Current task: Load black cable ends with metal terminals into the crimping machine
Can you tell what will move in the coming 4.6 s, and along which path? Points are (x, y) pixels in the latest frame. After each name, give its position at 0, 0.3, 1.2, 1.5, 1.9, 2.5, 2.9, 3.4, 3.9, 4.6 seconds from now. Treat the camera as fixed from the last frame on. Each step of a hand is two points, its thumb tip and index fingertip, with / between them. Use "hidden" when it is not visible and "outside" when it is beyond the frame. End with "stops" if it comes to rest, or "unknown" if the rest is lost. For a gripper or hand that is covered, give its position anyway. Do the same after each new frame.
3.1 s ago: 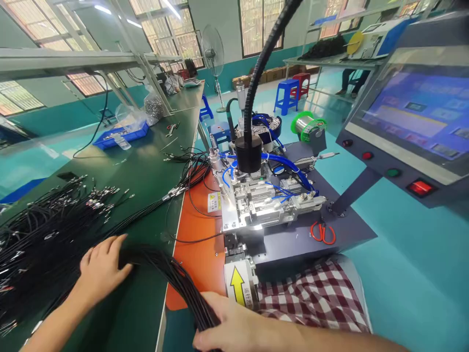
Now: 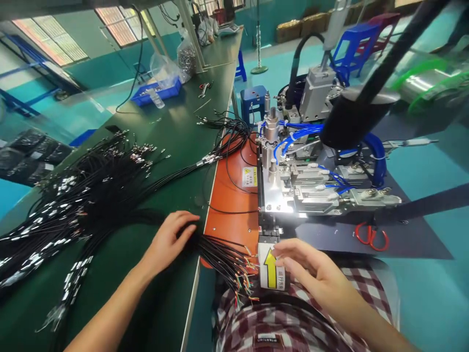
bundle of black cables: (150, 217) (148, 219) (174, 211) (172, 209) (165, 209) (130, 208) (175, 205) (184, 199) (196, 204) (196, 204)
single black cable: hidden hidden hidden hidden hidden (202, 222) (221, 230) (232, 236) (225, 240) (230, 241)
left hand: (189, 226)/(195, 218) (143, 222)/(146, 212) (191, 222)/(193, 230) (188, 224)/(193, 225) (180, 235)/(188, 228) (145, 218)/(153, 219) (182, 225)/(169, 224) (197, 210)/(183, 203) (269, 267)/(278, 268) (292, 251)/(292, 249)
right hand: (283, 258)/(274, 253) (241, 263)/(235, 258) (187, 294)/(194, 267) (192, 270)/(199, 270) (182, 274)/(195, 275) (217, 233)/(223, 243) (251, 255)/(248, 242) (276, 263)/(271, 257) (295, 281)/(291, 259) (302, 248)/(296, 255)

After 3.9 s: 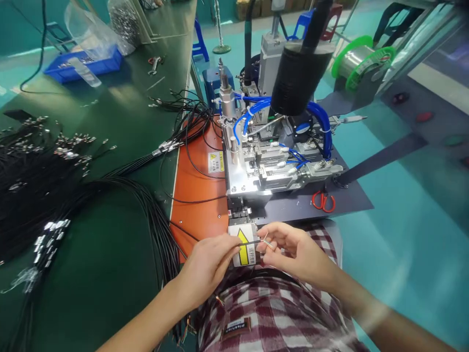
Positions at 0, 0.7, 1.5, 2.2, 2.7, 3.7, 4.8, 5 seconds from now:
left hand: (236, 251)/(246, 249) (256, 230)/(257, 228) (252, 232)/(253, 229) (251, 231)/(249, 238) (250, 232)/(247, 240) (250, 223)/(246, 221) (238, 216)/(250, 210) (238, 217)/(249, 210)
right hand: (260, 257)/(257, 238) (264, 224)/(261, 232) (253, 232)/(256, 235) (250, 240)/(253, 244) (251, 231)/(254, 236) (255, 219)/(260, 226) (253, 205)/(256, 212) (253, 207)/(256, 212)

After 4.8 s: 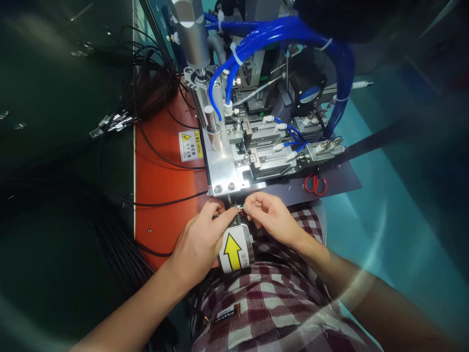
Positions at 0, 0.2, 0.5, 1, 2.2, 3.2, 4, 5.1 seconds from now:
single black cable: (158, 254) (160, 254) (161, 252) (160, 252) (156, 253) (155, 254) (158, 257) (163, 245)
right hand: (243, 205)/(247, 212) (244, 207)/(247, 212) (244, 206)/(247, 212) (246, 207)/(247, 209) (245, 204)/(243, 205) (242, 216)/(245, 216) (246, 205)/(247, 213) (243, 200)/(246, 212)

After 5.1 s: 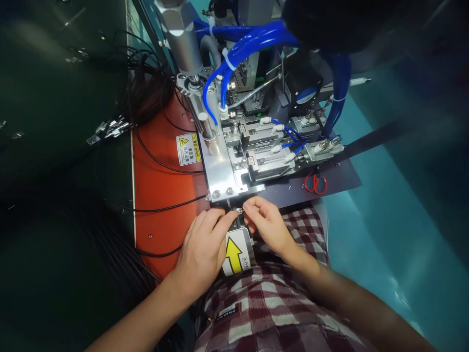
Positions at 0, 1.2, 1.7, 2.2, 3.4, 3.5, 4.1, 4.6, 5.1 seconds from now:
single black cable: (161, 255) (157, 261) (146, 251) (145, 244) (166, 207) stops
single black cable: hidden hidden hidden hidden (133, 276) (142, 278) (150, 276) stops
left hand: (225, 229)/(236, 214) (206, 258)/(213, 228) (193, 251)/(195, 222) (190, 252)/(195, 223) (194, 283)/(210, 273) (207, 285)/(223, 275) (244, 244)/(249, 243) (245, 247)/(247, 244) (243, 247)/(246, 245)
right hand: (242, 203)/(246, 215) (240, 205)/(246, 216) (239, 206)/(245, 216) (268, 204)/(262, 214) (253, 292)/(258, 299) (261, 273)/(264, 270) (264, 227)/(259, 227) (257, 236)/(254, 235) (254, 238)/(252, 237)

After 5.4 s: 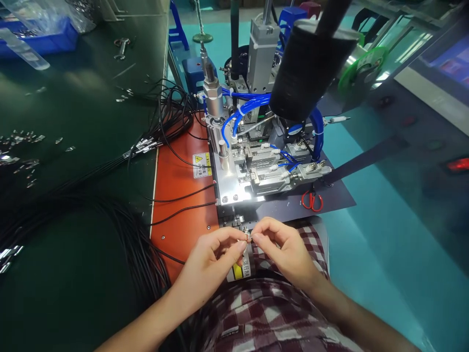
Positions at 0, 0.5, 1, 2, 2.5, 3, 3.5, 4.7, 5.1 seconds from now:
left hand: (248, 244)/(251, 246) (248, 248)/(242, 253) (247, 246)/(242, 249) (243, 237)/(238, 245) (246, 240)/(240, 246) stops
right hand: (252, 235)/(254, 243) (252, 244)/(256, 248) (248, 244)/(251, 254) (248, 239)/(248, 240) (246, 238)/(249, 245) (244, 239)/(248, 244) (251, 239)/(254, 250) (244, 237)/(250, 244) (246, 239)/(247, 240)

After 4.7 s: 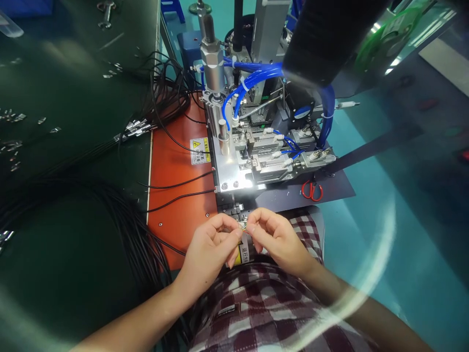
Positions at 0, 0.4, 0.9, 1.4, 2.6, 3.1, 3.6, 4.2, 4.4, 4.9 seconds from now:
single black cable: (171, 247) (171, 247) (171, 246) (170, 232) (168, 233) (168, 233) (169, 232) stops
left hand: (245, 228)/(240, 234) (246, 227)/(240, 236) (245, 230)/(242, 229) (223, 219)/(237, 208) stops
right hand: (243, 225)/(249, 232) (245, 227)/(246, 228) (246, 222)/(251, 230) (245, 203)/(249, 209) stops

